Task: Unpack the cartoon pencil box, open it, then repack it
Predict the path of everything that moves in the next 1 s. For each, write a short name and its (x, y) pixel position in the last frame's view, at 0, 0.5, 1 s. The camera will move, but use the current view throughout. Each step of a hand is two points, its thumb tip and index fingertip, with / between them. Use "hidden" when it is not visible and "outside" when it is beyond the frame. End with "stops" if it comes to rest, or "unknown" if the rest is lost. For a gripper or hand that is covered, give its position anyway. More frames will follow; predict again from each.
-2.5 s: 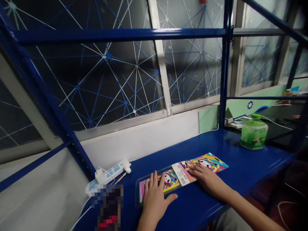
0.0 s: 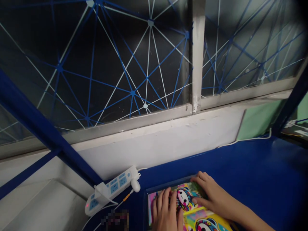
left hand: (178, 208)/(176, 191) (176, 208)/(172, 189) (176, 209)/(171, 187)
right hand: (195, 199)/(192, 185) (195, 191)/(194, 187) (199, 189)/(198, 193)

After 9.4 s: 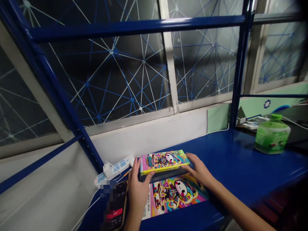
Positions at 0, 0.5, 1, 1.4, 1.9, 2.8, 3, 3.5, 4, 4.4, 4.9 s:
colorful cartoon backing card: (174, 194) (174, 194) (174, 194) (175, 192) (191, 195) (207, 202) (209, 173) (209, 160) (210, 159) (209, 160) (208, 161)
cartoon pencil box: (164, 162) (162, 168) (164, 171) stops
left hand: (149, 171)/(136, 159) (150, 175)/(144, 165) (150, 176)/(148, 170) (163, 171)/(162, 164) (170, 169)/(167, 162) (170, 172)/(167, 163) (169, 173)/(169, 164) (175, 171)/(171, 165) (175, 171)/(173, 166) (177, 175)/(174, 164) (178, 178)/(175, 165)
right hand: (183, 165)/(183, 156) (179, 168)/(179, 160) (180, 167)/(179, 160) (177, 211)/(171, 195) (187, 190)/(190, 186) (189, 184)/(196, 187) (192, 159)/(199, 165) (192, 150)/(197, 154) stops

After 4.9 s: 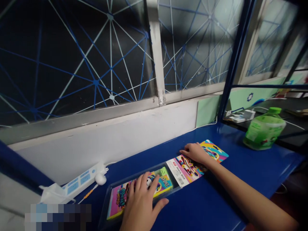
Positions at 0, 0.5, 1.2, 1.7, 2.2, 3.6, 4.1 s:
colorful cartoon backing card: (197, 162) (196, 163) (198, 166) (196, 164) (196, 168) (195, 170) (199, 172)
left hand: (163, 197)/(159, 176) (164, 197)/(160, 176) (163, 201)/(161, 180) (165, 201)/(172, 192) (173, 196)/(176, 194) (164, 194)/(162, 184) (150, 198)/(147, 180)
right hand: (180, 150)/(186, 155) (174, 155)/(179, 159) (175, 155)/(181, 160) (175, 154)/(180, 159) (174, 155)/(179, 160) (170, 158)/(174, 160) (179, 186)/(172, 163)

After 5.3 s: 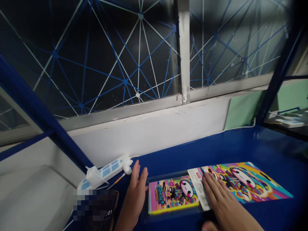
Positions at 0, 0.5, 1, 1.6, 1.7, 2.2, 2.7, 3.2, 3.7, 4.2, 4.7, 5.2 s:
colorful cartoon backing card: (237, 184) (200, 186) (188, 189) (183, 178) (180, 172) (178, 178) (179, 181) (180, 170) (179, 176) (181, 171) (186, 180) (187, 183)
cartoon pencil box: (174, 194) (174, 194) hidden hidden hidden (175, 176) (178, 176) (181, 169) (179, 170) (178, 169) hidden hidden
clear plastic blister tray: (175, 194) (175, 194) hidden hidden hidden (175, 172) (179, 175) (182, 169) (180, 169) (180, 166) hidden hidden
right hand: (201, 227)/(199, 181) (165, 217)/(163, 184) (160, 215)/(158, 183) (207, 166)/(209, 167) (207, 160)/(212, 162) (206, 175)/(209, 171) (206, 188)/(198, 161) (206, 177)/(200, 154) (206, 176)/(199, 156) (206, 169)/(201, 156) (205, 161)/(207, 156) (203, 163)/(203, 158)

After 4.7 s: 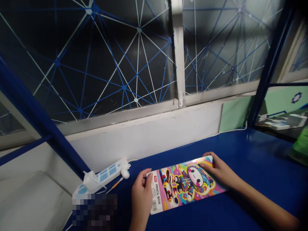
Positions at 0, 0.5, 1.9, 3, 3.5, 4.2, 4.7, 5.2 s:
colorful cartoon backing card: (184, 184) (184, 186) (202, 175) (222, 205) (199, 217) (190, 218) stops
clear plastic blister tray: hidden hidden (154, 189) (166, 185) stops
left hand: (151, 174)/(150, 172) (151, 177)/(151, 171) (173, 187)/(167, 174) (151, 175)/(156, 172) (167, 191)/(168, 180) (164, 187)/(160, 174) (161, 182)/(154, 170) (160, 190)/(152, 177)
right hand: (201, 164)/(203, 160) (200, 166)/(199, 162) (182, 206)/(170, 183) outside outside (182, 188)/(177, 170) (182, 192)/(180, 170) (183, 184)/(180, 171)

